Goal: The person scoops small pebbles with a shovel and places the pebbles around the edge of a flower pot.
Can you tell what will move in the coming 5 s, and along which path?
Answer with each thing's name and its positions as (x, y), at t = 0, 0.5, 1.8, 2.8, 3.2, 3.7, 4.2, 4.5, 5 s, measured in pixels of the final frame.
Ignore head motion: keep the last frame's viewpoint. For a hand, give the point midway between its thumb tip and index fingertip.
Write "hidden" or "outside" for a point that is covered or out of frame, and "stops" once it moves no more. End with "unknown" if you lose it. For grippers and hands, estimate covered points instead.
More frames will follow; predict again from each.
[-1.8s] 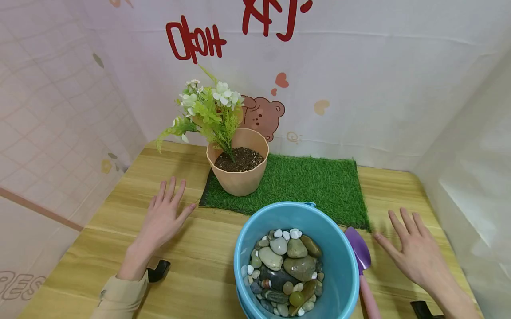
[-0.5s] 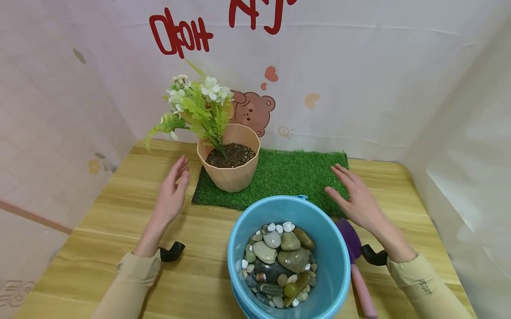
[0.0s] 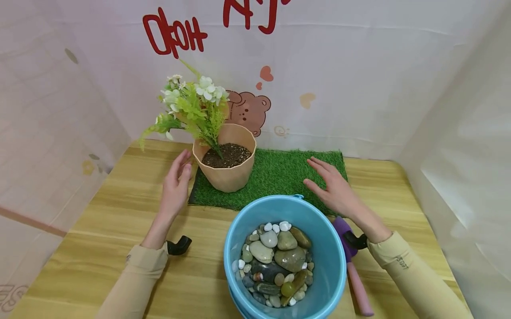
peach flower pot with white-flowered plant: (225, 159) (225, 159) (225, 159) (227, 156) (243, 152) (271, 154) (282, 163) stops
left hand: (187, 157) (188, 149) (194, 145) (195, 142) (211, 139) (240, 138) (255, 145) stops
right hand: (307, 170) (280, 153) (247, 138) (251, 135) (268, 131) (298, 134) (308, 143) (311, 144) (312, 144)

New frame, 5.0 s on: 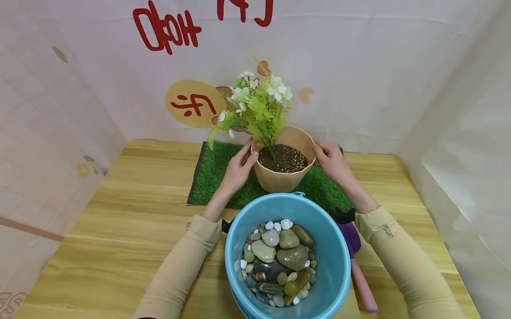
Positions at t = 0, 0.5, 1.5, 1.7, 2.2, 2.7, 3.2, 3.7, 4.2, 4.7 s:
purple shovel with pink handle: (352, 255) (352, 255) (352, 255) (352, 255) (352, 255) (354, 252) (360, 248) (379, 229) (381, 208) (342, 221)
left hand: (255, 144) (254, 146) (247, 181) (249, 192) (253, 203) stops
right hand: (312, 140) (315, 140) (356, 210) (357, 228) (356, 256) (357, 277) (376, 263) (400, 240) (410, 224) (365, 231)

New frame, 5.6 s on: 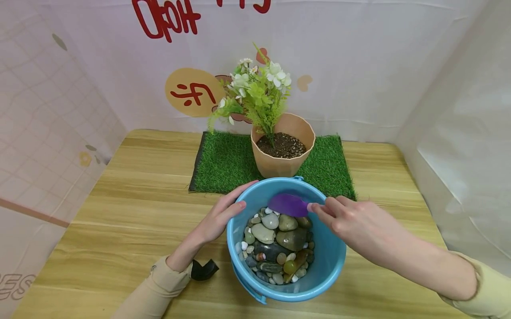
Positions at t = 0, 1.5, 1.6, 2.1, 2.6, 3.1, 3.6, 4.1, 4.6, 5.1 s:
purple shovel with pink handle: (303, 206) (296, 226) (297, 228) (294, 226) (295, 226) (290, 236) (288, 235) (291, 232) (311, 217) (328, 177)
round light gray pebble: (271, 222) (266, 230) (267, 224) (266, 225) (266, 228) (266, 239) (266, 235) (267, 232) (285, 211) (304, 169)
flat pale beige pebble: (263, 233) (256, 234) (256, 234) (254, 234) (251, 238) (251, 243) (250, 243) (248, 240) (263, 215) (282, 169)
right hand: (325, 214) (309, 236) (307, 236) (304, 233) (305, 232) (299, 241) (298, 240) (304, 235) (330, 220) (349, 179)

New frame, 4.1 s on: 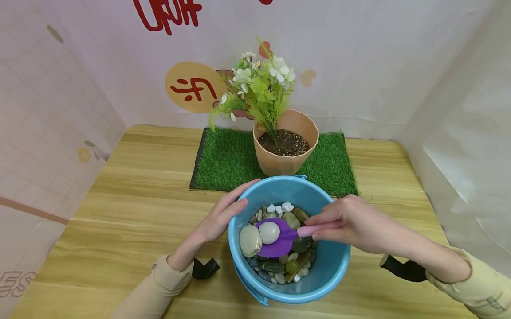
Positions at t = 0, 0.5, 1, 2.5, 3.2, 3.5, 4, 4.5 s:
purple shovel with pink handle: (295, 233) (315, 217) (333, 176) (313, 131) (314, 125) (321, 123) (329, 126) (335, 147)
round light gray pebble: (269, 232) (288, 211) (308, 167) (300, 125) (291, 140) stops
flat pale beige pebble: (250, 240) (266, 216) (286, 167) (285, 125) (281, 134) stops
right hand: (308, 236) (335, 221) (354, 179) (322, 131) (330, 128) (333, 129) (340, 129) (349, 152)

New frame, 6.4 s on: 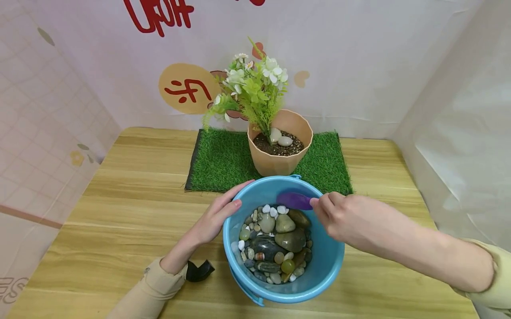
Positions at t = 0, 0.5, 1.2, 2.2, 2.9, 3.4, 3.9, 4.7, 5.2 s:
purple shovel with pink handle: (306, 202) (310, 210) (288, 223) (285, 224) (285, 229) (285, 236) (286, 239) (292, 227) (320, 184)
olive-tan triangular pebble: (284, 223) (273, 228) (252, 234) (250, 235) (249, 244) (248, 252) (251, 254) (248, 238) (275, 182)
right hand: (327, 204) (333, 214) (301, 232) (296, 231) (295, 235) (295, 240) (297, 243) (305, 229) (339, 186)

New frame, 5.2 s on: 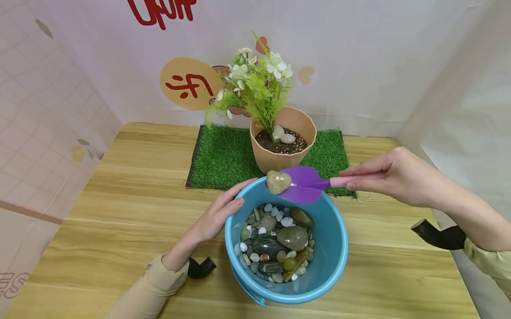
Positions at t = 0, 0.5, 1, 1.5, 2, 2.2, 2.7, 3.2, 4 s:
purple shovel with pink handle: (324, 183) (324, 146) (301, 136) (287, 139) (292, 141) (302, 137) (316, 131) (327, 157) (311, 203)
olive-tan triangular pebble: (279, 182) (286, 139) (269, 132) (262, 137) (264, 141) stops
right hand: (344, 186) (341, 148) (313, 137) (298, 141) (301, 141) (309, 139) (328, 132) (345, 162) (326, 211)

